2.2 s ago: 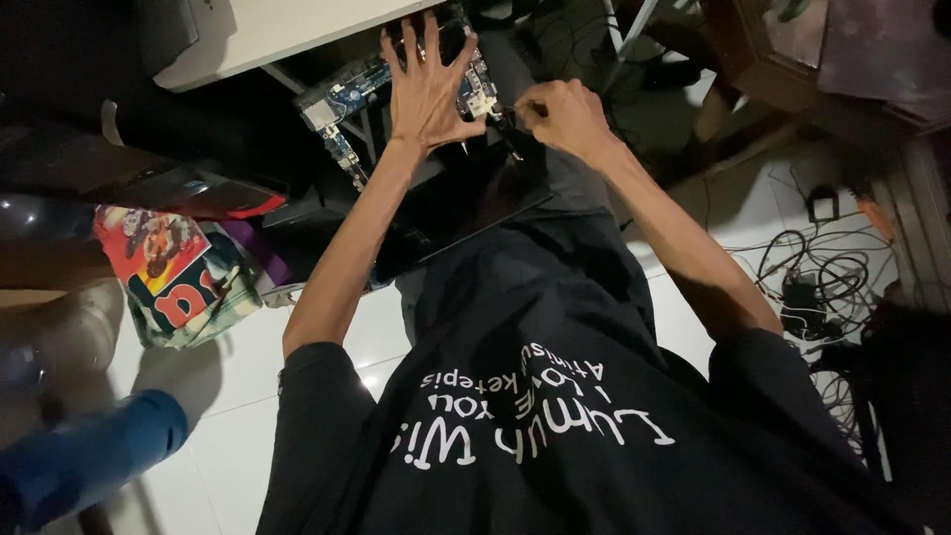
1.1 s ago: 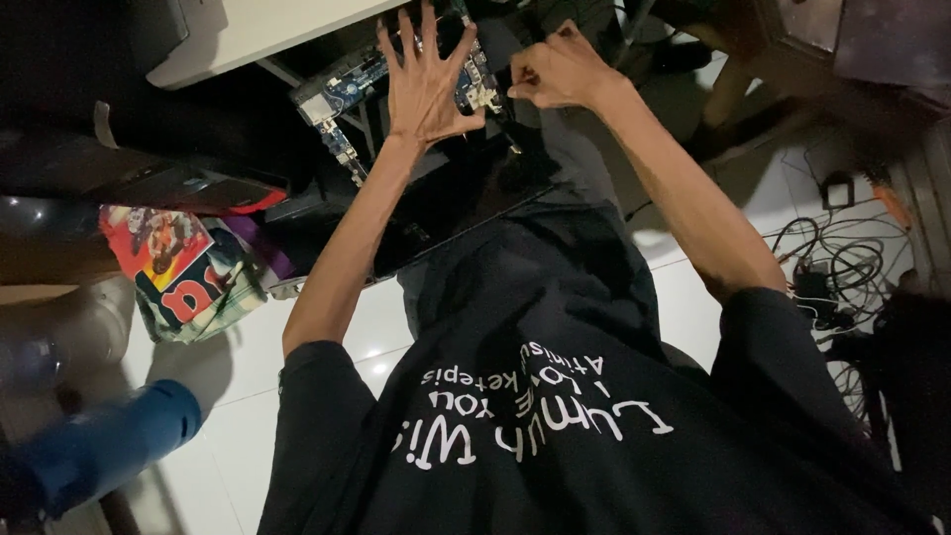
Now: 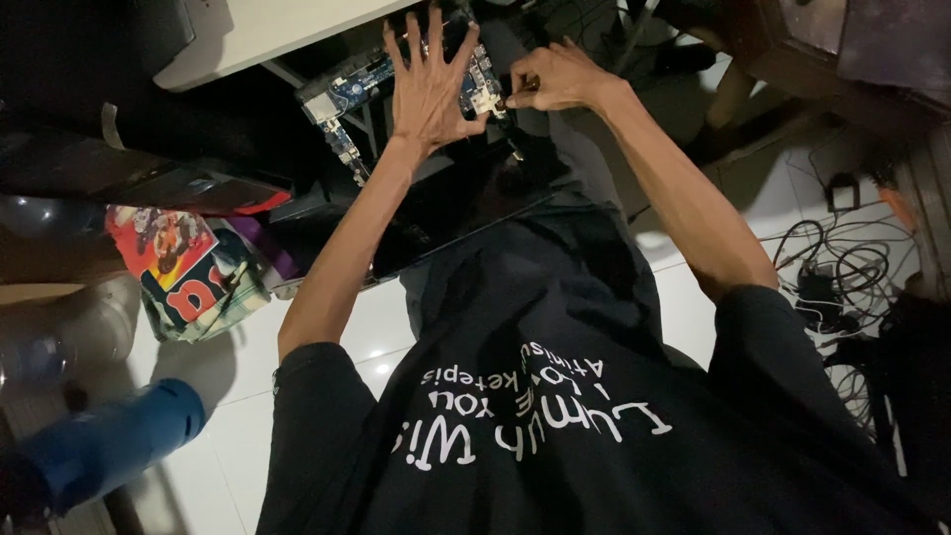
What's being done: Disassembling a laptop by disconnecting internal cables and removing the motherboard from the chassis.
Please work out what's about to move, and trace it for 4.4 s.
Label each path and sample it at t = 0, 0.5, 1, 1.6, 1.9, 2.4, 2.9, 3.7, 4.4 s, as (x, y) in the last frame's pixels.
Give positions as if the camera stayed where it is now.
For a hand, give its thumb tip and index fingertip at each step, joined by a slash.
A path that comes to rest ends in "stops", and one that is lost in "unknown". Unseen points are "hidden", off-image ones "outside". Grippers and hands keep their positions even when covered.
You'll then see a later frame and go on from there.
right hand: (514, 103)/(526, 98) (520, 97)/(529, 94) (541, 94)/(545, 93) (527, 98)/(537, 100) (531, 96)/(533, 92) (529, 92)/(534, 86) (529, 118)/(533, 125) (537, 94)/(521, 93) (520, 117)/(534, 97)

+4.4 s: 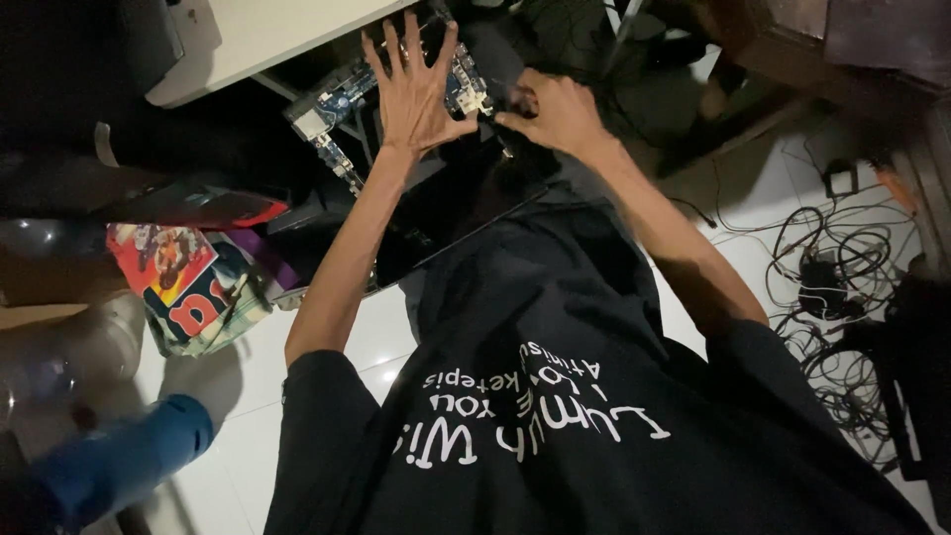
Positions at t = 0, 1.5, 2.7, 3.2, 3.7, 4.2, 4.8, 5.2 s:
small screwdriver: hidden (506, 94) (532, 105) (529, 99) (528, 98) (527, 99) (543, 108) (517, 109)
right hand: (506, 116)/(520, 96) (500, 111)/(509, 107) (526, 109)/(522, 103) (516, 107)/(513, 101) (509, 108)/(510, 101) (508, 111)/(509, 105) (531, 112)/(528, 108) (524, 114)/(518, 108)

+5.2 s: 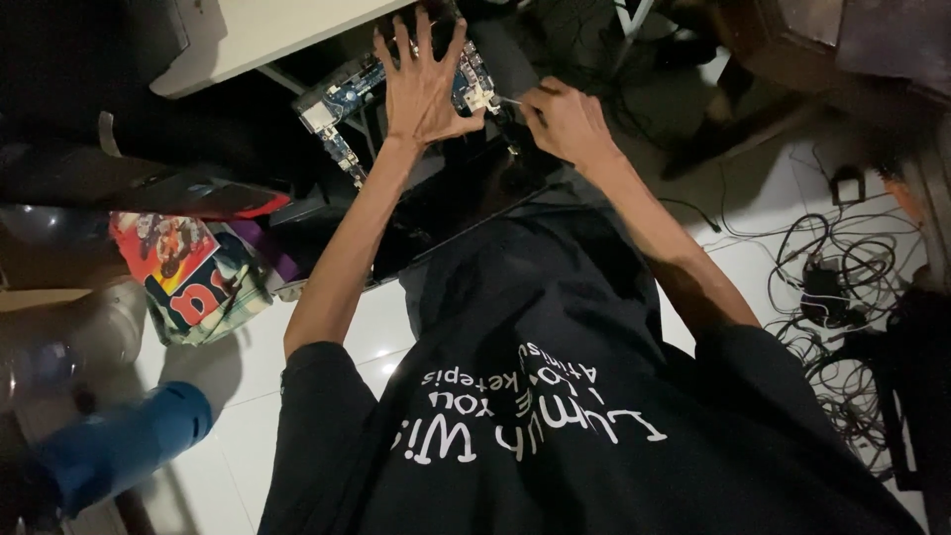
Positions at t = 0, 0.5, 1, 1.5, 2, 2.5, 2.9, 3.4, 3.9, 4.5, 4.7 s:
small screwdriver: (523, 104) (534, 110) (517, 98) (516, 83) (517, 80) (519, 76) (502, 73) (501, 75) (503, 74) hidden hidden
right hand: (530, 110)/(525, 103) (525, 111)/(527, 101) (507, 101)/(509, 94) (512, 97)/(514, 93) (532, 108)/(520, 98) (522, 93)/(524, 90) (495, 87)/(502, 78) (499, 92)/(507, 86) (499, 94)/(508, 87) (531, 96)/(519, 81) (527, 93)/(519, 82)

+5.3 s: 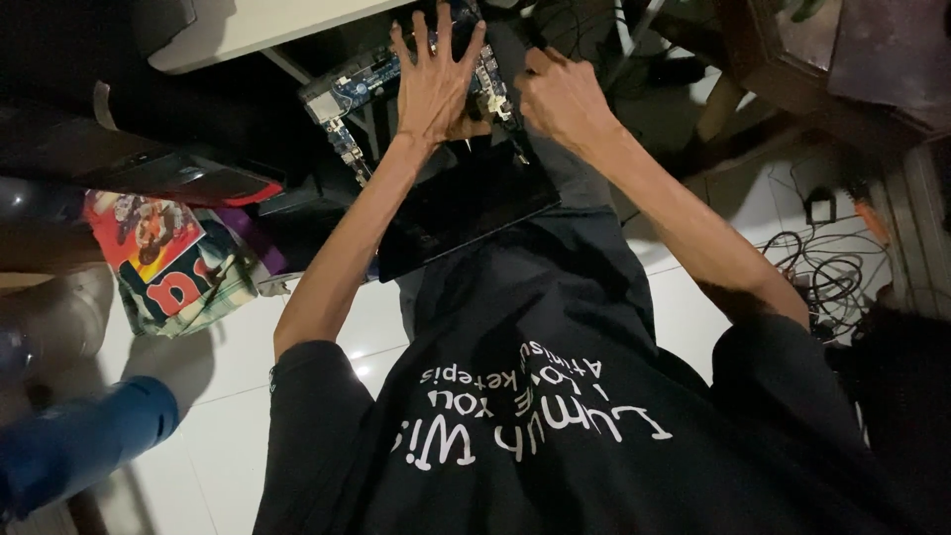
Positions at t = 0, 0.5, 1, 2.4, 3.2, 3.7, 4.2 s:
left hand: (465, 78)/(478, 16) (477, 113)/(477, 20) (484, 120)/(482, 21) (479, 116)/(476, 22) (480, 113)/(476, 22) (481, 111)/(477, 22) (481, 122)/(476, 23)
right hand: (533, 98)/(534, 92) (532, 87)/(524, 82) (533, 83)/(528, 78) (536, 110)/(542, 109) (526, 110)/(532, 118) (517, 117)/(523, 110) (528, 113)/(525, 105)

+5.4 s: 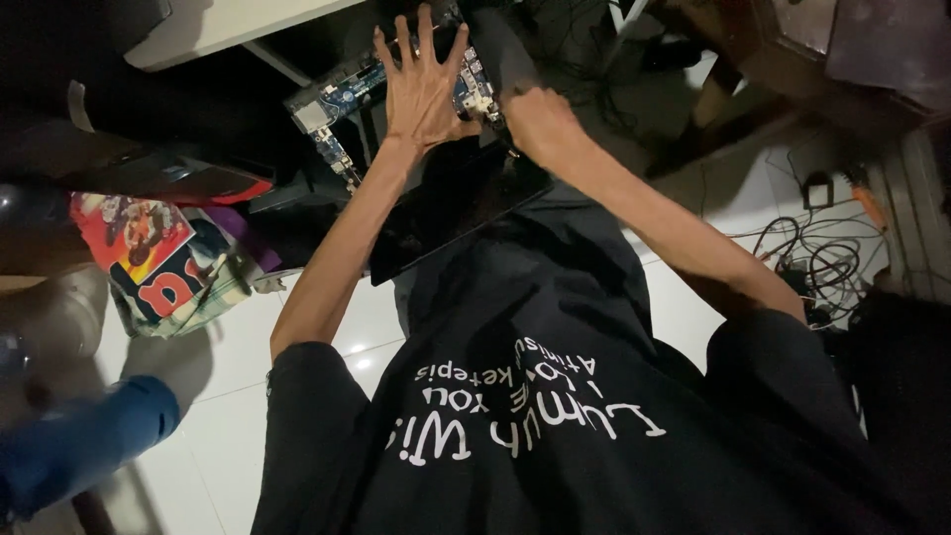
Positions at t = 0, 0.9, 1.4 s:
left hand: (447, 89)/(462, 19) (487, 109)/(496, 21) (488, 126)/(495, 31)
right hand: (516, 115)/(521, 115) (552, 99)/(559, 98) (546, 107)/(543, 102)

